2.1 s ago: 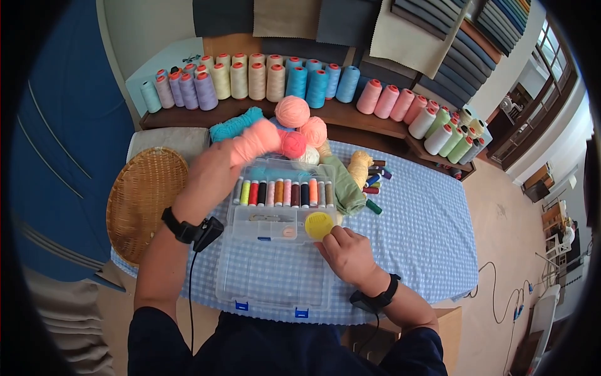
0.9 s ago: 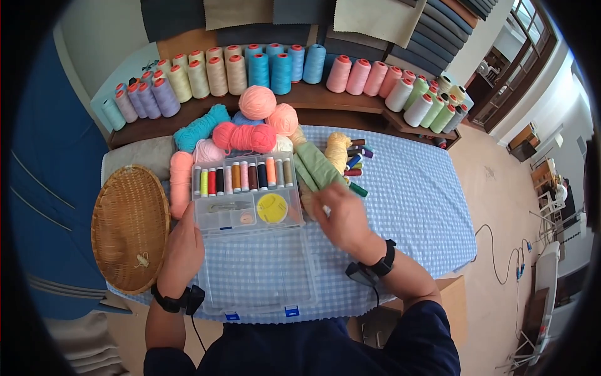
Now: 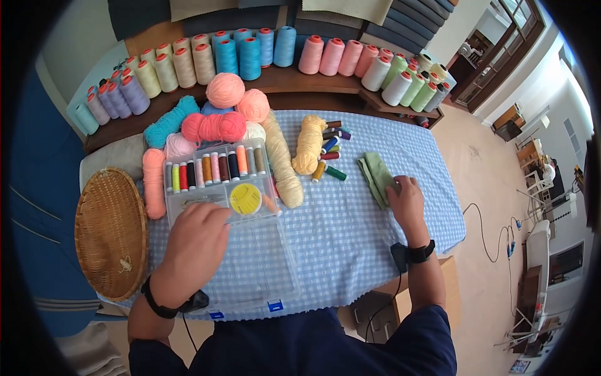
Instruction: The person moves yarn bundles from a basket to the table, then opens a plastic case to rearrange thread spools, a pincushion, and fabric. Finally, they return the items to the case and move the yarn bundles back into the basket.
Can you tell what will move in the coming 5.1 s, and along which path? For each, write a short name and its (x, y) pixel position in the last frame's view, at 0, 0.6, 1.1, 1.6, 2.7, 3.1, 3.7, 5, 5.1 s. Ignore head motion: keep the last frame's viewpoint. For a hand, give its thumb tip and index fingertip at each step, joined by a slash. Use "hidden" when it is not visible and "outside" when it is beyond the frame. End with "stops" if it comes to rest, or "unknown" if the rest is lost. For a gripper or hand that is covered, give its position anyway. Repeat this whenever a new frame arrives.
long cream yarn skein: (281, 162) (281, 162) (284, 156) (291, 154) (284, 158) stops
dark green thread spool: (335, 173) (332, 176) (332, 175) (334, 174) (274, 241) stops
orange thread spool: (269, 204) hidden hidden hidden (254, 237) (265, 234) hidden (266, 243) (266, 243)
left hand: (224, 229)/(228, 214) (280, 218)/(277, 212) (277, 210)/(279, 196) (297, 200)/(301, 190) (255, 261)/(253, 249) (273, 260)/(263, 248) (239, 264)/(230, 260) (266, 255)/(254, 250) (281, 246)/(272, 241)
right hand: (391, 187)/(396, 179) (338, 185)/(338, 176) (338, 184)/(338, 176) (339, 182)/(340, 176) (294, 232)/(290, 223) (295, 187)/(291, 184) (266, 273)/(258, 260) (338, 161)/(337, 154) (342, 164)/(344, 161)

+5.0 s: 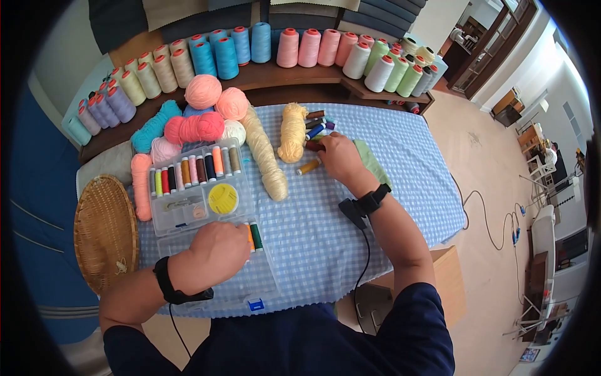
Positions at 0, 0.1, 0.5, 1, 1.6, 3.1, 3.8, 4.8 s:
maroon thread spool: (316, 147) (320, 148) (331, 184) (275, 221) (233, 244) stops
mustard thread spool: (309, 166) (309, 166) (284, 186) (240, 221) (221, 241) hidden (224, 242) (224, 242)
royal blue thread spool: (316, 132) (316, 132) (316, 132) (316, 132) (316, 132) hidden (327, 156) (218, 253)
olive green thread spool: (316, 139) (316, 139) (316, 139) (316, 139) (316, 139) (316, 139) hidden (202, 250)
left hand: (247, 251)/(236, 246) (260, 241)/(252, 237) (313, 179)/(314, 173) (231, 244)/(231, 230) (236, 277)/(226, 260) (271, 234)/(257, 228) (316, 141)/(319, 138) (202, 265)/(194, 255)
right hand: (321, 153)/(321, 145) (326, 155)/(327, 152) (331, 186)/(337, 183) (279, 238)/(275, 219) (263, 254)/(260, 242) (320, 121)/(319, 121) (336, 157)/(334, 157) (219, 256)/(226, 249)

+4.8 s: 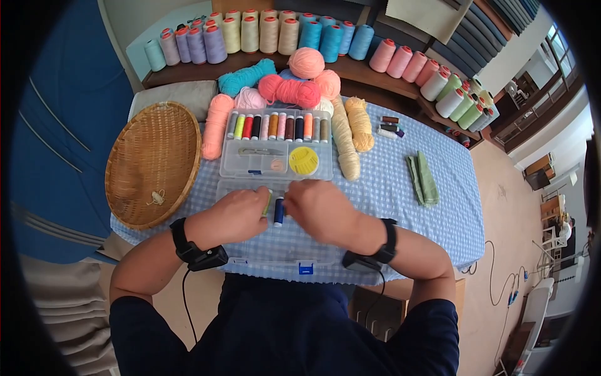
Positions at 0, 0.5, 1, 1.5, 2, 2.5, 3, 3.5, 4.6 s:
charcoal thread spool: (388, 128) (388, 128) (384, 126) (373, 172) (380, 204) (345, 204) (306, 203) (265, 201) (266, 203)
light blue thread spool: hidden (393, 123) (397, 144) (400, 169) (402, 198) (399, 198) (310, 216) (274, 207) (252, 197)
white thread spool: (387, 133) (387, 133) (379, 131) (369, 159) (371, 163) stops
left hand: (261, 217)/(257, 205) (278, 224)/(272, 210) (303, 238)/(290, 221) (362, 214)/(355, 199) (375, 215)/(371, 194) (375, 211)/(375, 191) (259, 232)/(269, 215) (262, 229)/(260, 216) (253, 223)/(254, 223)
right hand: (289, 211)/(298, 206) (387, 154)/(392, 151) (379, 138)/(379, 120) (370, 178)/(379, 168) (396, 217)/(397, 186) (395, 211)/(396, 192) (313, 235)/(314, 211) (282, 226)/(279, 199) (390, 193)/(396, 189)

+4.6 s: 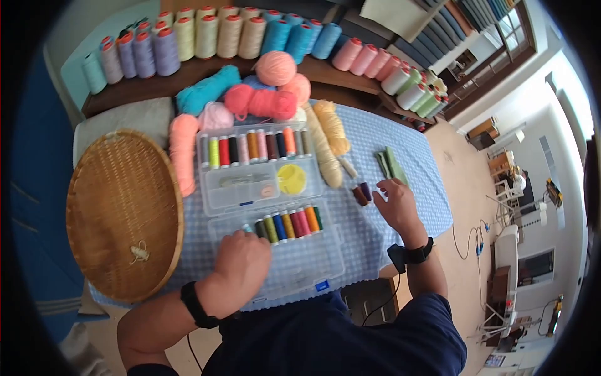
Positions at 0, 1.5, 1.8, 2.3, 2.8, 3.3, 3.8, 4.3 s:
brown thread spool: (360, 196) (369, 201) hidden hidden hidden (247, 237) stops
purple thread spool: (366, 192) (377, 196) (371, 198) (307, 239) (251, 251) (238, 241) stops
left hand: (255, 256)/(255, 255) (356, 203)/(358, 192) (358, 216)/(361, 205) (245, 260)/(243, 249) (236, 269)/(232, 260) (236, 271)/(231, 262) (235, 271)/(232, 263) (240, 288)/(233, 284)
right hand: (375, 193)/(378, 188) (375, 214)/(371, 197) (371, 211)/(372, 194) (316, 252)/(309, 232) (262, 263)/(251, 245) (306, 204)/(306, 197) (354, 166)/(355, 167) (242, 243)/(238, 233)

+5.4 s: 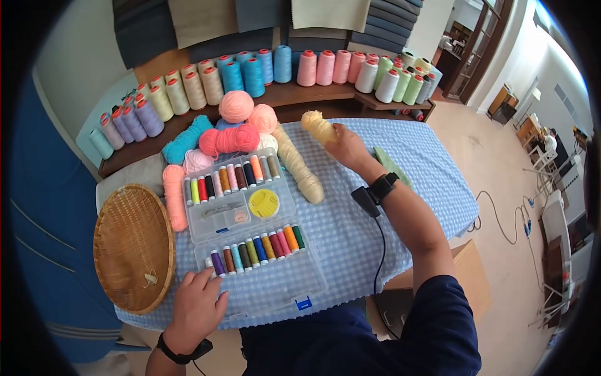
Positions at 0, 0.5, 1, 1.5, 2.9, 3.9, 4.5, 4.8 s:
folded green fabric: (392, 166) (392, 166) (383, 169) (393, 166) (263, 288) stops
yellow yarn skein: (322, 131) (351, 166) (347, 171) stops
left hand: (225, 298)/(219, 284) (223, 295)/(215, 284) (224, 295)/(216, 281) (219, 292)/(211, 278) (237, 297)/(233, 290) (249, 324)/(246, 316) (223, 272)/(212, 252) (217, 247)/(193, 222)
right hand: (328, 144)/(333, 128) (366, 184)/(364, 157) (385, 165)/(388, 153) (404, 171)/(407, 169) (289, 285)/(290, 279) (275, 185)/(285, 163) (280, 186)/(291, 185) (283, 183)/(290, 184)

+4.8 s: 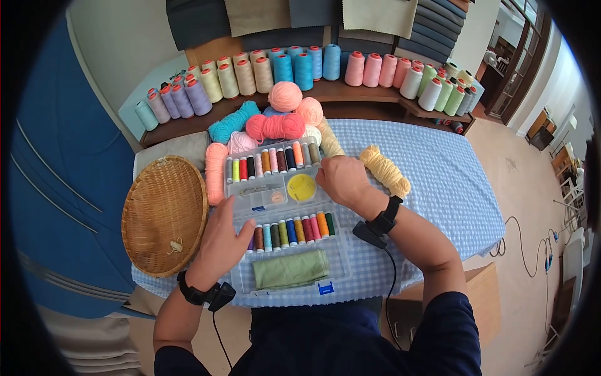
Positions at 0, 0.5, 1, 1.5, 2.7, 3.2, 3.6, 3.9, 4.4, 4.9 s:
clear sewing tray with spools and needles: (275, 180) (276, 176) (284, 246) (284, 251) (290, 232) (290, 232) (290, 232) (290, 232) (298, 234) (388, 237)
clear plastic case with blue latches: (288, 251) (288, 251) (288, 251) (288, 251) (290, 235) (292, 232) (292, 232) (292, 233) (295, 234) (387, 237)
left hand: (250, 223)/(231, 196) (236, 207)/(232, 184) (232, 297)/(224, 262) (238, 299)/(230, 270) (238, 278)/(222, 250) (253, 283)/(256, 261) (251, 282)/(254, 264) (263, 279)/(261, 257) (258, 264)/(243, 233) (327, 285)/(327, 246)
right hand: (323, 173)/(329, 175) (319, 162)/(326, 169) (341, 237)/(355, 242) (340, 243)/(353, 247) (340, 280)/(328, 266) (326, 278)/(327, 273) (323, 275)/(320, 267) (324, 275)/(319, 267) (344, 252)/(357, 215) (441, 239)/(446, 212)

